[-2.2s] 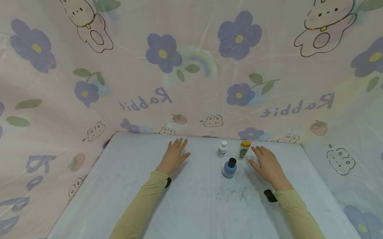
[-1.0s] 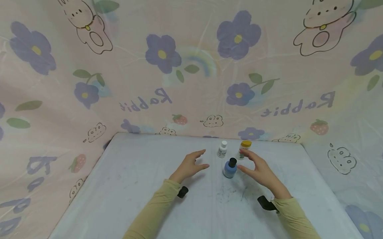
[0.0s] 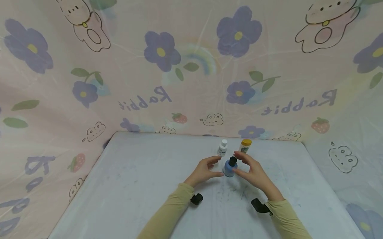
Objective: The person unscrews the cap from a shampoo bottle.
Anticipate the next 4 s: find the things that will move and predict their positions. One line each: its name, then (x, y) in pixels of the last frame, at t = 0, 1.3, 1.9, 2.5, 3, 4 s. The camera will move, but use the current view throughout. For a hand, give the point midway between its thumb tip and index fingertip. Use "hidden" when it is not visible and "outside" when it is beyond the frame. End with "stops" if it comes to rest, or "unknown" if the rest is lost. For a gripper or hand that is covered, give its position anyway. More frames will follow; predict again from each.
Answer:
blue shampoo bottle: (229, 169) (229, 167) (228, 167) (219, 168) (211, 171) (202, 171)
black bottle cap: (233, 161) (233, 160) (231, 160) (223, 162) (216, 164) (208, 165)
left hand: (225, 166) (231, 168) (231, 168) (222, 170) (215, 173) (206, 173)
right hand: (236, 162) (233, 161) (232, 161) (222, 162) (215, 165) (210, 165)

